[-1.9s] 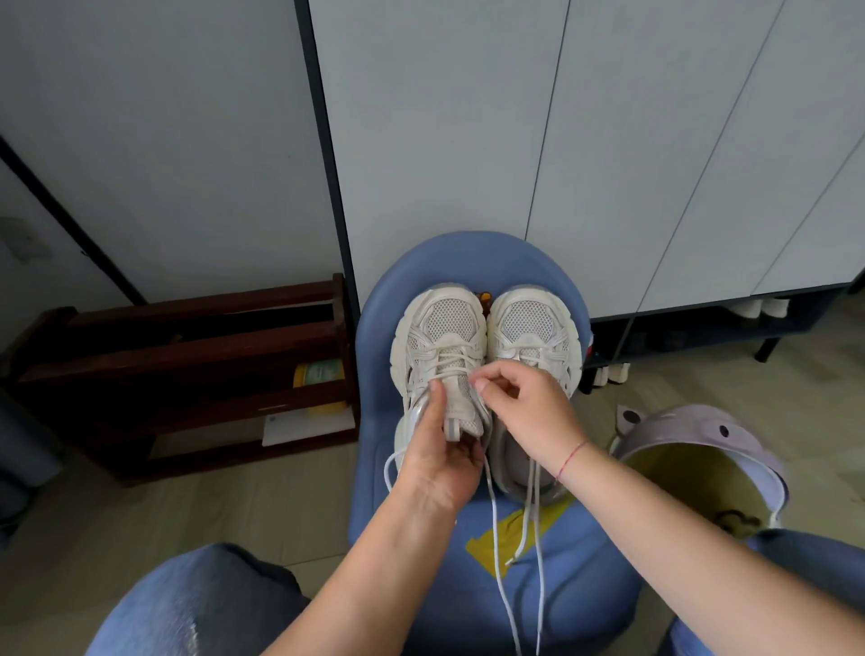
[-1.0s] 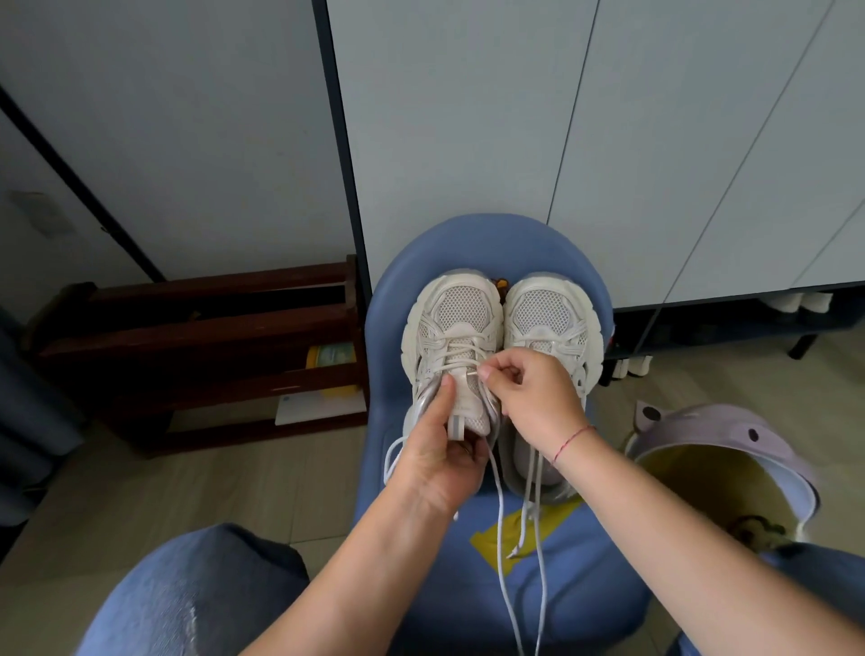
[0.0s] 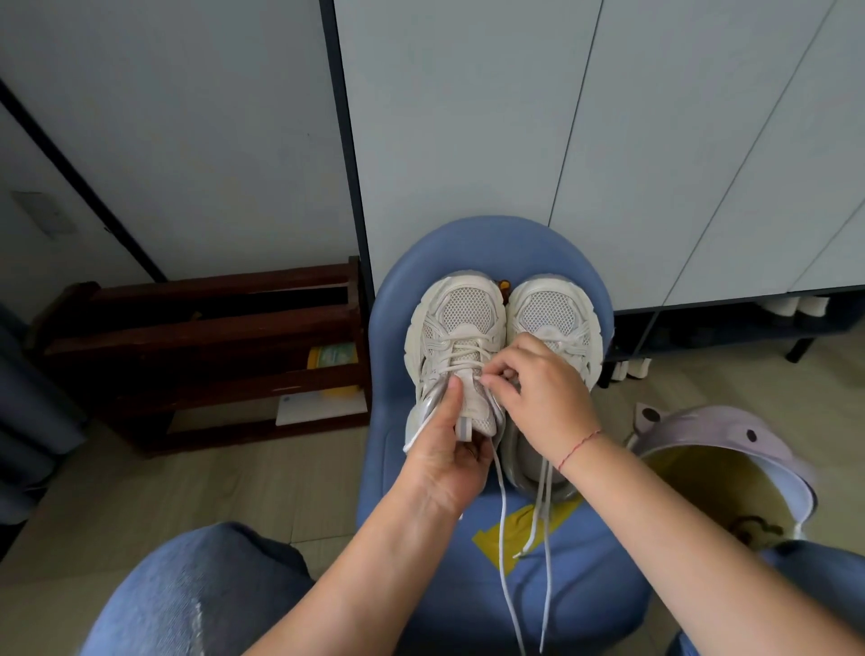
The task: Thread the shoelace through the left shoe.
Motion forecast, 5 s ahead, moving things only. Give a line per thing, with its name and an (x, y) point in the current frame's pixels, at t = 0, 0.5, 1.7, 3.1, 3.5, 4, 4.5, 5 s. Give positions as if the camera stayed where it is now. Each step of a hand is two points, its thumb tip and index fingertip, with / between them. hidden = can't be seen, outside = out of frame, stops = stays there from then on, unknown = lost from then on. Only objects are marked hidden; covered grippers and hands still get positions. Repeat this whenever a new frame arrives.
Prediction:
white mesh sneaker: (456, 357) (457, 357) (456, 361) (458, 378) stops
white shoelace: (477, 375) (499, 359) (498, 372) (494, 386) (514, 372) (506, 379) (501, 377) (490, 374)
left hand: (466, 375)/(480, 383) (465, 373)/(475, 386) (478, 381)/(481, 394) (508, 394)/(522, 417) (479, 381)/(498, 399) (489, 391)/(509, 408) (456, 403)/(463, 434) (440, 385)/(469, 416)
right hand: (481, 374)/(486, 376) (536, 347)/(537, 335) (544, 354)/(552, 361) (524, 383)/(499, 356) (586, 357)/(570, 356) (537, 378)/(529, 374) (513, 394)/(509, 397) (502, 394)/(495, 398)

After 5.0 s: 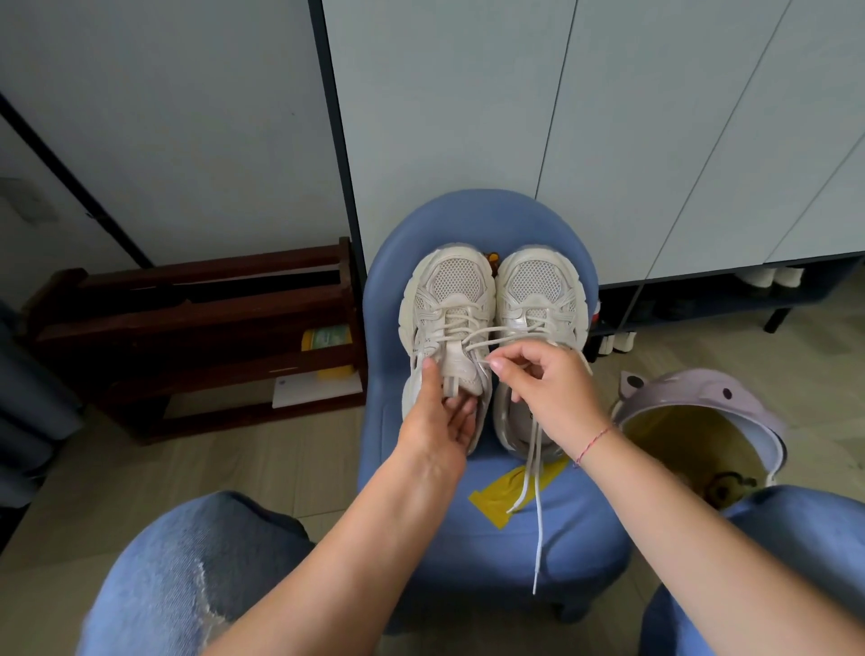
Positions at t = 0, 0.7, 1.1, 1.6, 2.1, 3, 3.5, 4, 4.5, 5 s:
white shoelace: (481, 338) (469, 331) (465, 329) (474, 332) (471, 332) (482, 326) (482, 326) (477, 330) stops
left hand: (434, 352)/(463, 380) (428, 349)/(461, 361) (425, 350)/(463, 357) (428, 349)/(461, 364) (428, 349)/(461, 363) (425, 351)/(464, 383) (425, 349)/(447, 408) (453, 341)/(443, 336) (449, 338)/(447, 332) (445, 334)/(445, 332)
right hand: (493, 357)/(487, 361) (480, 332)/(474, 335) (470, 336)/(467, 337) (487, 331)/(483, 335) (483, 335)/(479, 338) (471, 377)/(451, 402) (469, 350)/(433, 366) (465, 367)/(444, 360) (463, 362)/(450, 349) (458, 356)/(444, 344)

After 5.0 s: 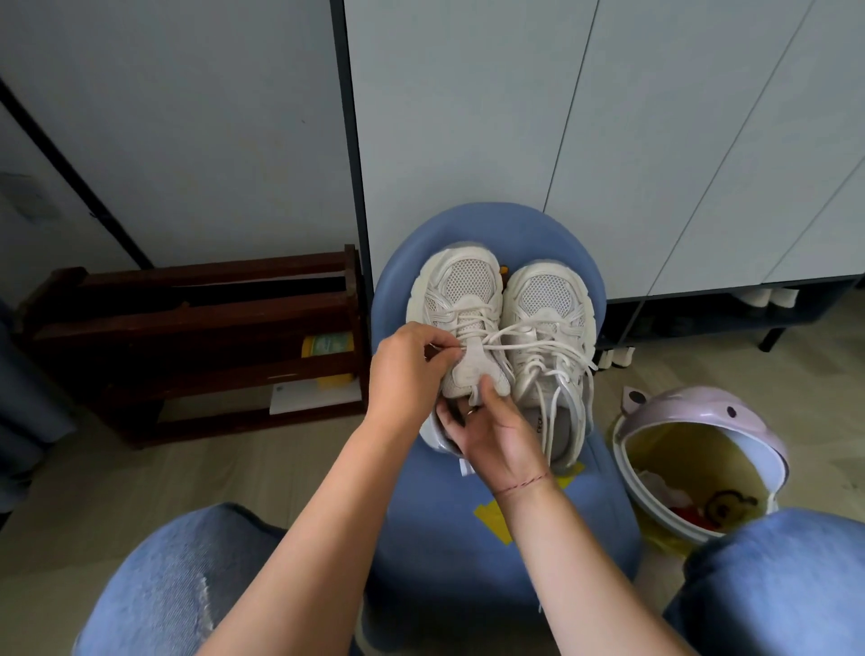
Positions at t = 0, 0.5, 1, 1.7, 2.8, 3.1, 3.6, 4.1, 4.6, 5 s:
white shoelace: (484, 337) (470, 341) (484, 341) (482, 342) (459, 335) (460, 335) (478, 325) (484, 323) (480, 333) (476, 321)
left hand: (455, 346)/(456, 343) (389, 328)/(402, 330) (453, 353)/(450, 348) (456, 348)/(447, 351) (400, 324)/(415, 349) (443, 325)/(455, 354) (447, 326)/(460, 353) (441, 322)/(452, 349) (460, 351)/(475, 369) (437, 332)/(441, 342)
right hand: (470, 368)/(455, 356) (478, 371)/(460, 356) (479, 370)/(452, 359) (480, 370)/(455, 358) (473, 375)/(452, 382) (490, 359)/(473, 334) (514, 314)/(501, 310) (548, 293)/(539, 291) (509, 314)/(501, 312) (468, 364)/(452, 362)

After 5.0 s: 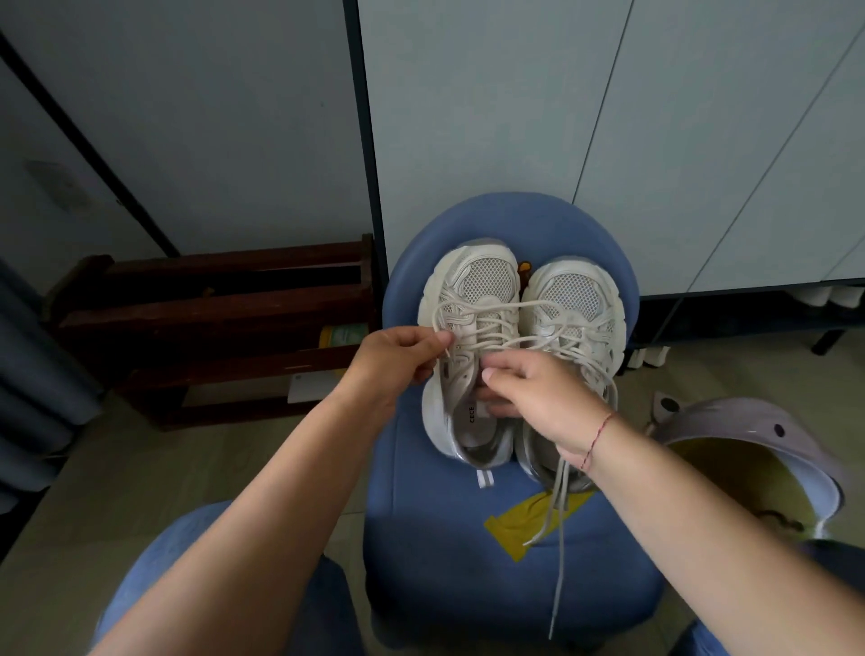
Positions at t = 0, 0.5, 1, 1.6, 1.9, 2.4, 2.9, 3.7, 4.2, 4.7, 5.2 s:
white shoelace: (492, 325) (489, 330) (489, 330) (493, 335) (493, 337) (478, 349) (477, 349) (471, 355) (469, 362) (493, 347) (505, 359)
left hand: (449, 335)/(453, 345) (462, 350)/(453, 356) (472, 353)/(460, 361) (466, 367)/(460, 343) (453, 359)/(458, 347) (455, 356)/(457, 352) (456, 356)/(458, 353) (458, 355)/(451, 337) (457, 356)/(459, 346) (464, 359)/(460, 348) (535, 386)/(541, 390)
right hand: (481, 372)/(464, 369) (479, 381)/(452, 355) (481, 385)/(454, 354) (488, 383)/(462, 362) (467, 368)/(457, 366) (479, 490)/(468, 502) (461, 397)/(461, 416) (456, 455)/(439, 470) (443, 503)/(433, 534) (530, 345)/(535, 342) (533, 371)/(531, 379)

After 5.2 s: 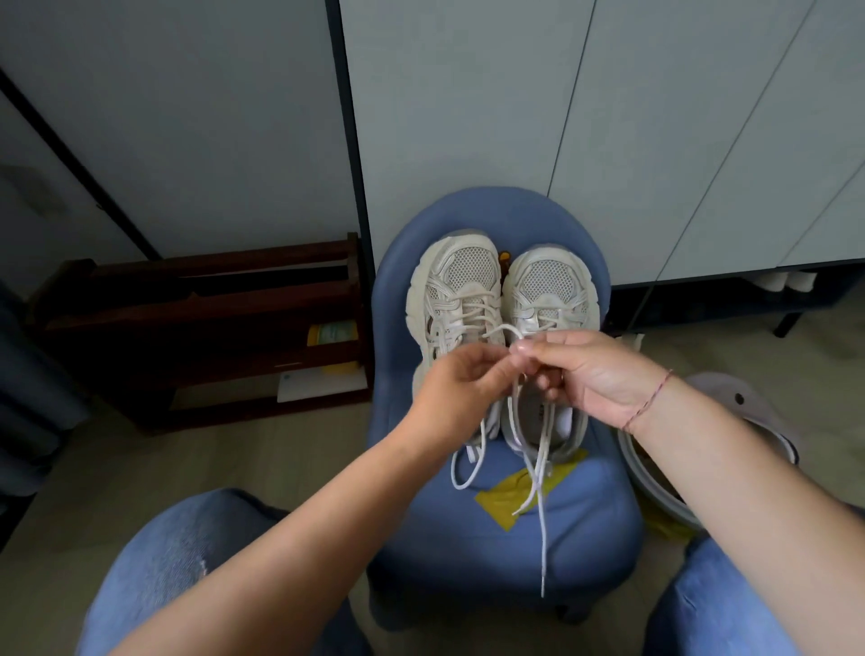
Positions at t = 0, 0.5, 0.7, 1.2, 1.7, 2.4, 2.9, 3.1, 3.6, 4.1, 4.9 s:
white shoelace: (489, 337) (496, 334) (494, 330) (495, 323) (492, 324) (492, 330) (490, 326) (489, 326) (488, 329) (486, 361) (491, 347)
left hand: (517, 359)/(522, 363) (504, 349)/(515, 366) (474, 337)/(490, 353) (471, 332)/(488, 344) (494, 339)/(490, 359) (498, 347)/(492, 340) (486, 357)/(499, 345) (485, 356)/(500, 343) (487, 352)/(494, 355) (460, 455)/(456, 465) (491, 356)/(504, 369)
right hand: (515, 347)/(513, 353) (520, 330)/(516, 334) (556, 300)/(545, 292) (550, 311)/(542, 304) (498, 344)/(493, 339) (502, 330)/(499, 331) (499, 333)/(505, 326) (504, 330)/(503, 334) (496, 361)/(510, 339) (498, 357)/(506, 346) (495, 358)/(507, 349)

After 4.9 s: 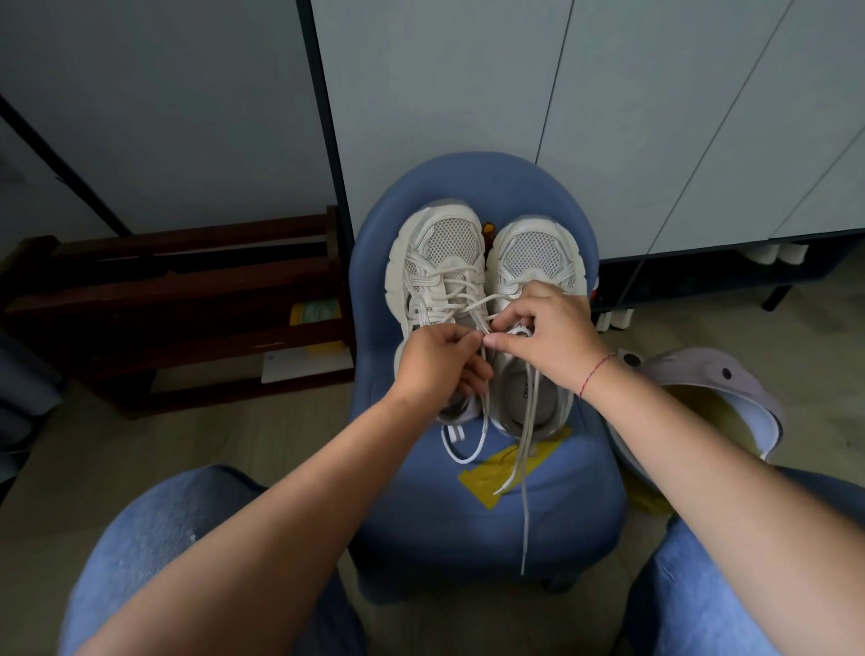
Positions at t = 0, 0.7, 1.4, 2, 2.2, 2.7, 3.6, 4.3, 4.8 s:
white shoelace: (473, 325) (473, 349) (475, 350) (452, 327) (460, 305) (460, 312) (452, 293) stops
left hand: (474, 333)/(487, 347) (492, 407)/(487, 420) (498, 394)/(489, 403) (454, 334)/(453, 359) (423, 307)/(435, 327) (443, 314)/(459, 334) (432, 316)/(432, 322) stops
right hand: (477, 336)/(490, 326) (477, 335)/(490, 327) (475, 335)/(488, 328) (466, 342)/(432, 312) (478, 299)/(473, 301) (468, 297)/(462, 296) (461, 348)/(436, 335) (458, 362)/(433, 336) (458, 362)/(433, 336)

